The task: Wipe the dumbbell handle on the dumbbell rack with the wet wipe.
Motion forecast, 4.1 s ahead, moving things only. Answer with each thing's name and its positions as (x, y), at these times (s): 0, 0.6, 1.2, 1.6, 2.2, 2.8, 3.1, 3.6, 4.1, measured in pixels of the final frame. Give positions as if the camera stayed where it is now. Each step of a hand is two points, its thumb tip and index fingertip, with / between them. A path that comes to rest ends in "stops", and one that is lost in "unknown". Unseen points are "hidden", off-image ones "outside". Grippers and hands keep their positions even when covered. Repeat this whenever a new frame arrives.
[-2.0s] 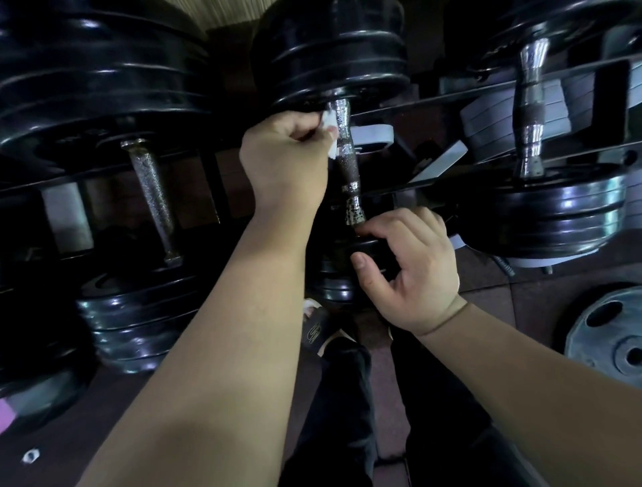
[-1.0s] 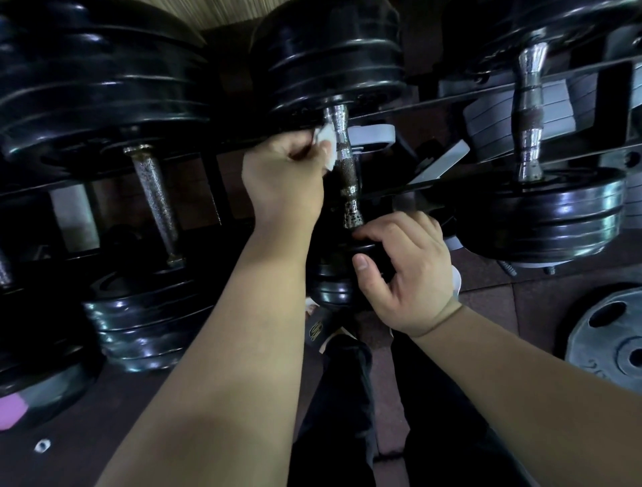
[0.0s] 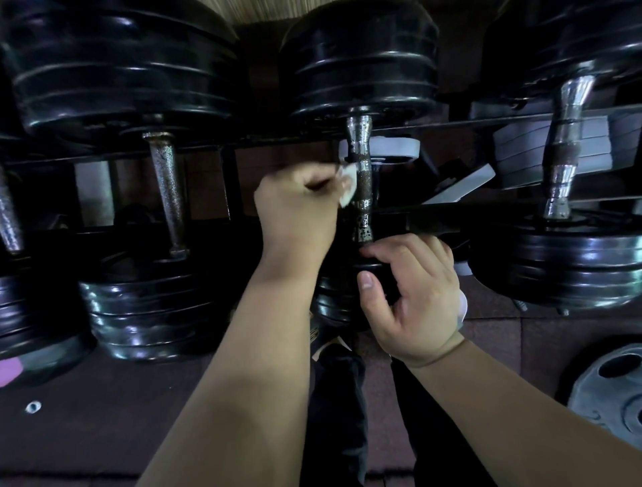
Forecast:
white wet wipe: (347, 183) (354, 157) (362, 202) (369, 194) (387, 158) (367, 155) (369, 158) (363, 192) (366, 197)
left hand: (351, 172)/(346, 164) (358, 149)/(355, 150) (356, 209)/(366, 194) (373, 198)/(379, 163) (380, 251)/(360, 259) (400, 273)/(356, 252) (396, 273)/(354, 253) stops
right hand: (368, 266)/(368, 253) (368, 264)/(366, 252) (380, 242)/(385, 221) (377, 214)/(382, 200) (391, 141)/(392, 158) (363, 155)/(368, 147) (360, 153)/(366, 147) (362, 175)/(365, 172) (368, 182)/(371, 175)

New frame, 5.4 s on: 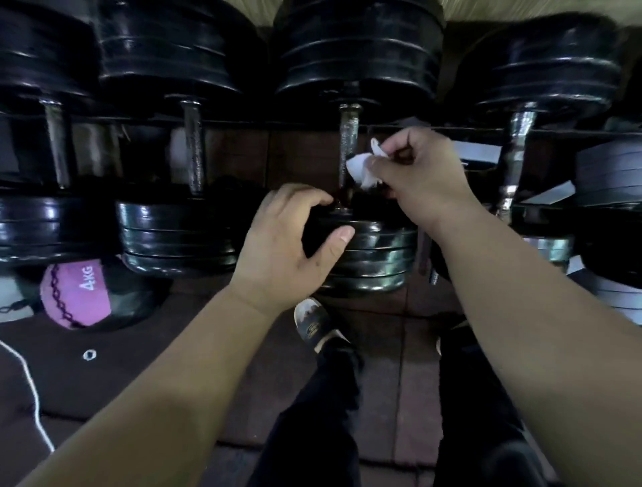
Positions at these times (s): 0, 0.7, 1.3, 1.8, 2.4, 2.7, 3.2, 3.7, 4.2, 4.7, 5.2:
white wet wipe: (365, 168) (364, 146) (347, 159) (352, 178) (357, 171) (353, 183) (355, 180) (352, 153) (311, 160) (328, 142) (335, 140)
left hand: (345, 227)/(329, 206) (340, 229)/(331, 216) (338, 229)/(327, 217) (338, 225)/(324, 217) (337, 223)/(322, 217) (338, 223)/(322, 217) (337, 224)/(323, 217) (341, 219)/(329, 216) (312, 180)/(302, 153) (324, 159)/(329, 154) (337, 154)/(335, 139)
right hand: (367, 160)/(379, 158) (359, 158)/(365, 139) (351, 159)/(356, 160) (355, 165)/(359, 175) (353, 157)/(362, 155) (351, 176)/(359, 176) (354, 175)/(360, 175) (356, 148)/(366, 145) (326, 152)/(325, 154) (323, 213)/(339, 215) (320, 228)/(341, 215)

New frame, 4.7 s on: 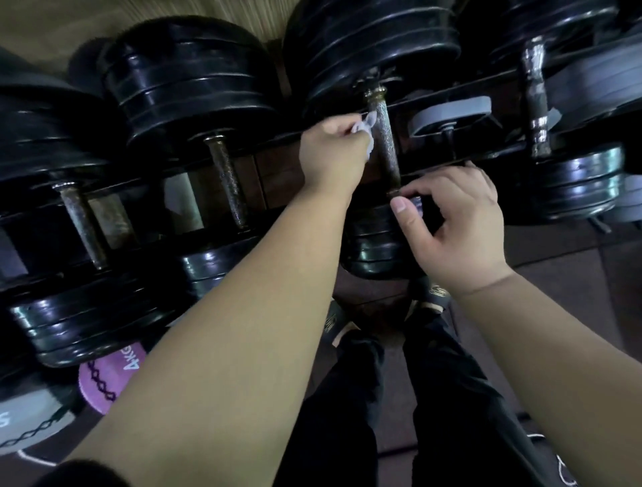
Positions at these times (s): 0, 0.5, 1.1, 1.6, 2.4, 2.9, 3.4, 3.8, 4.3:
white wet wipe: (365, 131) (370, 127) (379, 147) (382, 157) (372, 135) (369, 120) (371, 122) (372, 154) (214, 184)
left hand: (363, 149)/(372, 141) (374, 140)/(369, 126) (379, 154)/(376, 148) (375, 168)/(377, 166) (373, 143)/(376, 135) (369, 134)/(374, 132) (369, 129)/(372, 130) (370, 170)/(372, 163) (203, 201)/(202, 190)
right hand: (399, 195)/(406, 194) (398, 211)/(410, 193) (398, 211)/(411, 191) (400, 210)/(412, 192) (401, 209)/(410, 191) (402, 210)/(410, 193) (403, 212)/(408, 193) (402, 214)/(405, 193) (258, 251)/(262, 231)

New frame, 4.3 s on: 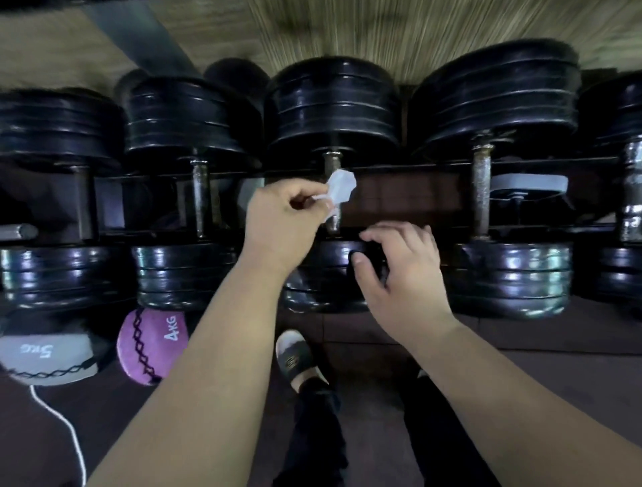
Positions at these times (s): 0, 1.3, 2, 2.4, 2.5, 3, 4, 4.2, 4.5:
white wet wipe: (339, 189) (317, 183) (330, 201) (328, 218) (324, 201) (326, 190) (326, 220) (331, 208) (356, 188)
left hand: (323, 201)/(330, 191) (324, 181)/(323, 175) (327, 195)/(328, 201) (330, 219)/(325, 212) (330, 207)/(326, 200) (326, 192)/(325, 187) (325, 223)/(320, 211) (325, 201)/(319, 194) (339, 188)/(343, 186)
right hand: (361, 254)/(363, 239) (334, 242)/(343, 237) (339, 243)/(346, 237) (338, 243)/(345, 237) (338, 243)/(345, 237) (340, 243)/(347, 237) (335, 245)/(342, 238) (350, 227)/(358, 210) (352, 197)/(355, 189)

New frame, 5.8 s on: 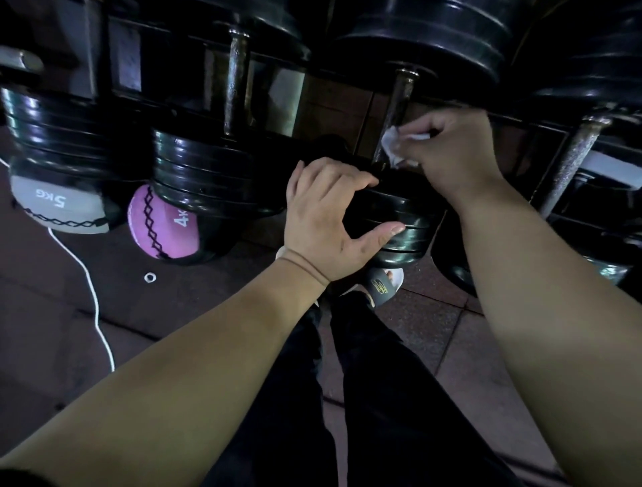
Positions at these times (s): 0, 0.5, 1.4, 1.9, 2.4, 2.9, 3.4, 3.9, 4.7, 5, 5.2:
white wet wipe: (394, 146) (388, 164) (384, 159) (394, 136) (380, 158) (236, 79) (244, 95) (233, 71) (234, 101) (232, 97) (232, 95)
left hand: (399, 221)/(368, 187) (395, 218)/(366, 186) (395, 217)/(366, 187) (394, 218)/(365, 186) (393, 216)/(372, 186) (195, 153)/(193, 134) (197, 159)/(196, 136) stops
right hand: (387, 136)/(394, 137) (389, 168)/(396, 160) (391, 154)/(396, 143) (400, 136)/(405, 123) (388, 159)/(387, 150) (248, 80)/(246, 62) (256, 90)/(241, 87) (240, 72)/(231, 62) (246, 105)/(236, 97) (238, 108)/(235, 103) (240, 87)/(237, 85)

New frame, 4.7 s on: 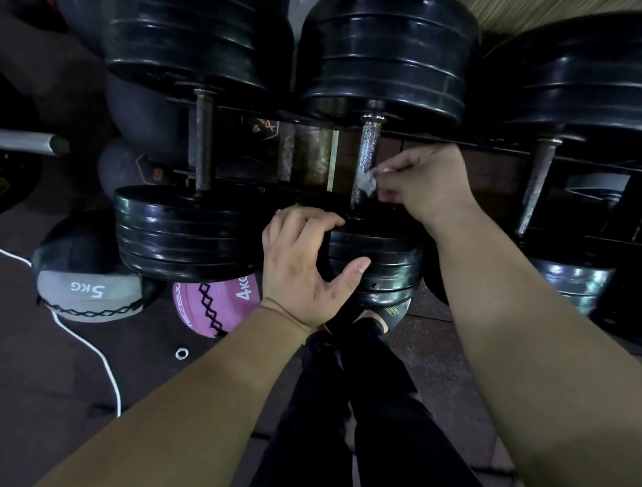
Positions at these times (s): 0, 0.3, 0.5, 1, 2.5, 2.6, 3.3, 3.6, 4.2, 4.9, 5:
white wet wipe: (368, 182) (366, 179) (366, 176) (371, 159) (378, 196) (375, 192) (320, 163) (339, 153) (362, 143) (348, 170) (353, 161)
left hand: (362, 252)/(337, 226) (361, 253)/(336, 226) (360, 252)/(335, 226) (362, 250)/(334, 226) (364, 251)/(332, 215) (358, 246)/(321, 203) (315, 177)/(314, 160) (328, 166)/(329, 149) (350, 150)/(354, 144) (349, 171)/(349, 159) (351, 167)/(354, 151)
right hand: (376, 184)/(377, 179) (369, 188)/(373, 185) (373, 168)/(376, 167) (373, 154)/(380, 153) (382, 201)/(396, 177) (385, 199)/(412, 170) (337, 215)/(354, 195) (320, 239)/(354, 226) (324, 243)/(360, 230) stops

